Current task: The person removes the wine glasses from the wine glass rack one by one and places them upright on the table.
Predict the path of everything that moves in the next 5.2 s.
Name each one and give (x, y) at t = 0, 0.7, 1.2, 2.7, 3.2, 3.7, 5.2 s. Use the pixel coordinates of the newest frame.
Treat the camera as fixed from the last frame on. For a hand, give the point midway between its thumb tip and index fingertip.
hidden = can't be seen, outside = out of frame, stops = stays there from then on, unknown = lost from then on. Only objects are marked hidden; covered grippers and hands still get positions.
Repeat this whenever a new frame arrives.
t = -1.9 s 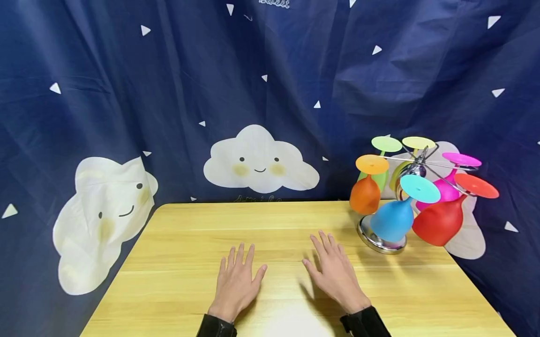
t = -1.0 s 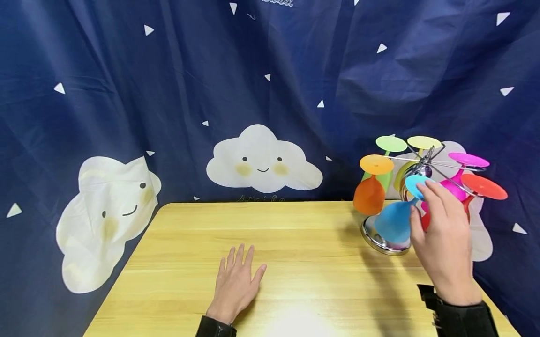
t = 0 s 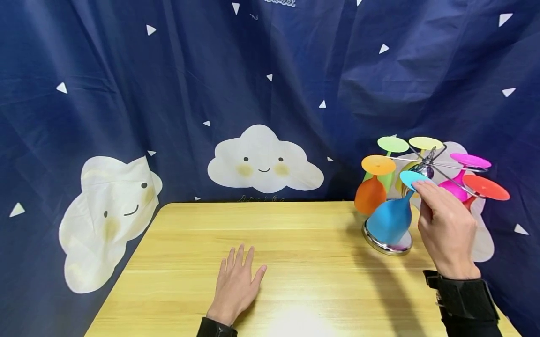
blue plastic wine glass: (396, 214) (400, 203) (415, 210) (319, 244) (295, 245) (290, 243) (185, 237)
right hand: (422, 188) (435, 175) (457, 182) (335, 257) (299, 265) (300, 266) (350, 285)

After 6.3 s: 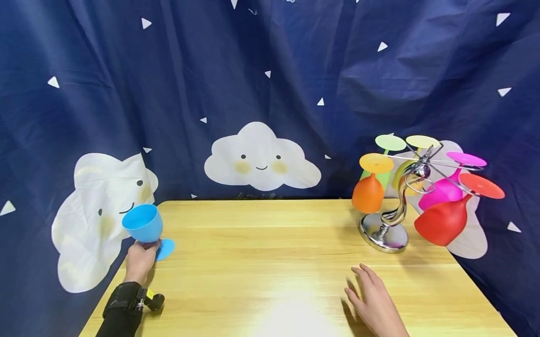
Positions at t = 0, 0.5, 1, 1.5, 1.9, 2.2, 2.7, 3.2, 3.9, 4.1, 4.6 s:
orange plastic wine glass: (370, 187) (370, 187) (370, 187) (370, 187) (362, 191) (362, 191) (363, 185) (372, 189) (369, 193) (348, 197) (313, 218)
left hand: (152, 242) (150, 241) (168, 254) (215, 252) (232, 259) unknown
right hand: (349, 281) (353, 273) (350, 244) (362, 194) (369, 168) (367, 169) (372, 158) (386, 157) (395, 164) (392, 171) (347, 218)

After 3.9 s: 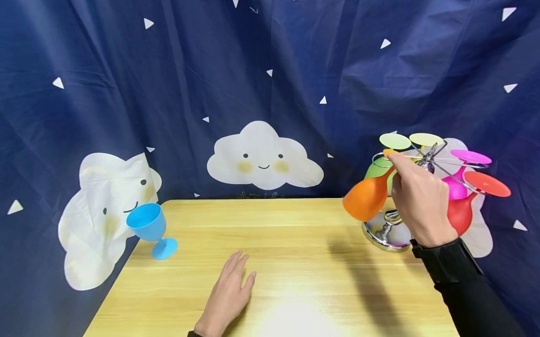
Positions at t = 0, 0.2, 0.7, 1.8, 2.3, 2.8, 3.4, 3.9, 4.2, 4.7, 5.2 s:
orange plastic wine glass: (371, 192) (351, 196) (316, 216) (288, 249) (278, 246) (247, 235) (213, 235) (199, 228) (194, 225) (188, 222) (188, 223)
left hand: (250, 265) (250, 265) (258, 260) (287, 263) (279, 261) (249, 249) (215, 247) (202, 241) (196, 238) (190, 234) (189, 241)
right hand: (398, 162) (395, 169) (349, 216) (293, 269) (293, 268) (319, 265) (346, 272) (355, 279) (356, 281) (359, 281) (367, 272)

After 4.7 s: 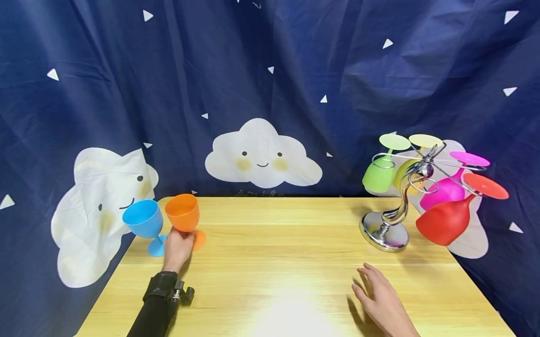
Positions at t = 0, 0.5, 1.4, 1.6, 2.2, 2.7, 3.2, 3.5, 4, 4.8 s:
red plastic wine glass: (451, 214) (451, 214) (451, 214) (451, 215) (451, 220) (435, 206) (441, 194) (451, 208) (433, 230) (379, 228)
left hand: (187, 232) (187, 239) (236, 262) (242, 266) (246, 266) (247, 269) (248, 272) unknown
right hand: (357, 280) (364, 272) (488, 207) (495, 188) (497, 194) (481, 178) (488, 171) (501, 183) (490, 222) (391, 251)

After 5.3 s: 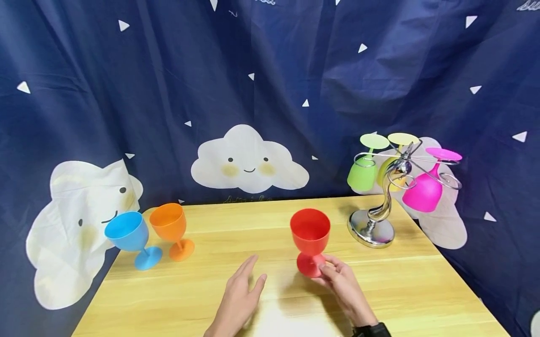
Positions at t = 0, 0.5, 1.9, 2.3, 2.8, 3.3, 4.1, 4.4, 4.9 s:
red plastic wine glass: (310, 241) (270, 256) (215, 240) (211, 234) (206, 227) stops
left hand: (261, 265) (271, 272) (221, 254) (215, 246) (212, 240) (208, 238) (215, 262) (237, 271) (246, 281)
right hand: (320, 263) (275, 276) (333, 267) (353, 272) (360, 277) (359, 279) (357, 274) (354, 276) (365, 266)

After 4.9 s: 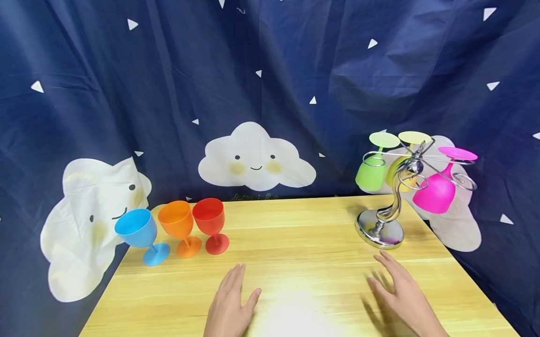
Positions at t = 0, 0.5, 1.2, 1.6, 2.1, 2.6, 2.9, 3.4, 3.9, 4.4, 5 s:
pink plastic wine glass: (439, 187) (439, 187) (439, 187) (432, 185) (436, 187) (448, 193) (441, 192) (427, 179) (450, 186) (451, 213) (404, 231)
right hand: (372, 268) (440, 225) (474, 144) (459, 150) (468, 152) (476, 157) (470, 154) (454, 143) (489, 154) (493, 186) (451, 219)

